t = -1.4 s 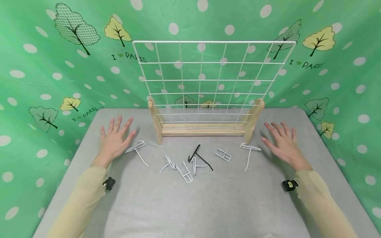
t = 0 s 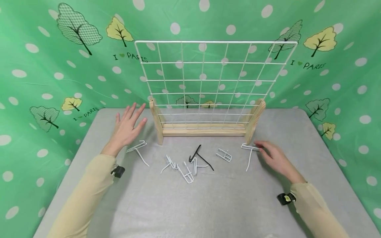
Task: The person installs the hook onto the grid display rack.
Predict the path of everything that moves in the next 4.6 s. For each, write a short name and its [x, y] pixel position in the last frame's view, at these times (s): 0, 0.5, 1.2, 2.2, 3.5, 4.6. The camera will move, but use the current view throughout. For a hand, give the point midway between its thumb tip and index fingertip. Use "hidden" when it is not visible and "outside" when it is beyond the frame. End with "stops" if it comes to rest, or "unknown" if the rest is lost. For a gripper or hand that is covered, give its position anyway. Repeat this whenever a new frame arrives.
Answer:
long white wire hook: [251, 150] [251, 152] [251, 151] [250, 149] [251, 136] [257, 122]
left hand: [142, 111] [145, 103] [149, 102] stops
right hand: [256, 147] [256, 151] [254, 150] [255, 150] [256, 138] [262, 123]

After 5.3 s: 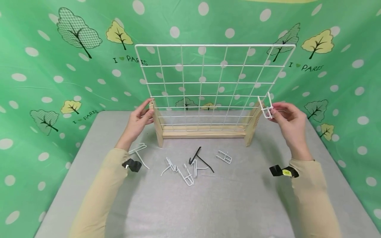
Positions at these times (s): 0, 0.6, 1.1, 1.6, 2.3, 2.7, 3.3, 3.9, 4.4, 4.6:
long white wire hook: [266, 108] [276, 98] [279, 96] [280, 88] [283, 74] [279, 75] [274, 81] stops
right hand: [271, 107] [281, 97] [285, 95] [286, 87] [286, 74] [282, 75] [274, 83] [274, 85] [271, 90] [268, 96]

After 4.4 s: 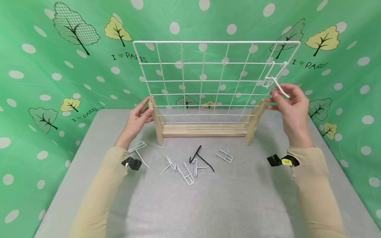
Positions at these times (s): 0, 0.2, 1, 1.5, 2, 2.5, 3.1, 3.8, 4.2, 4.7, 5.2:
right hand: [274, 89] [271, 94] [249, 117] [240, 129] [231, 141] [226, 149] [225, 154] [223, 157] [222, 156] [222, 154] [224, 150]

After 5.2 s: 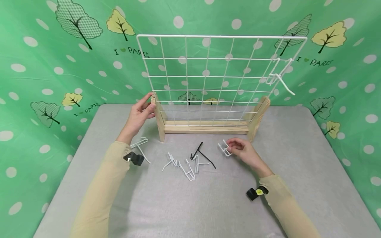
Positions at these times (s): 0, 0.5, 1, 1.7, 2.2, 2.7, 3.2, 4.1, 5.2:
short white wire hook: [225, 149] [228, 143] [236, 133] [240, 117] [242, 112] [241, 108] stops
right hand: [226, 147] [229, 142] [238, 131] [242, 116] [244, 111] [243, 107] [242, 108] [244, 114] [235, 125]

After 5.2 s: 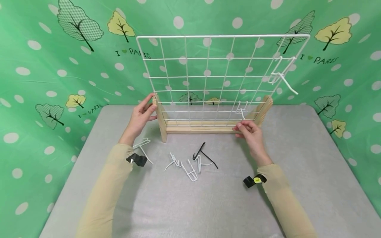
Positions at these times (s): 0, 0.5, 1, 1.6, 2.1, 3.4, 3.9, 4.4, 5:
black wire hook: [201, 153] [201, 153] [201, 153] [201, 153] [201, 153] [204, 156] [206, 158] [210, 149] [219, 139]
right hand: [237, 125] [228, 129] [217, 137] [208, 140] [201, 144] [202, 152] [207, 155] [212, 148] [223, 139]

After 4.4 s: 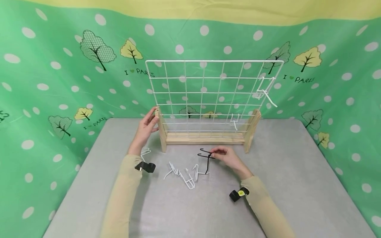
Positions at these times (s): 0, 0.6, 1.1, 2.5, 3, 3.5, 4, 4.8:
black wire hook: [207, 157] [215, 147] [219, 135] [224, 113] [229, 103] [226, 99] [225, 100] [224, 104]
right hand: [209, 155] [219, 146] [223, 136] [225, 116] [230, 106] [227, 101] [227, 102] [227, 108]

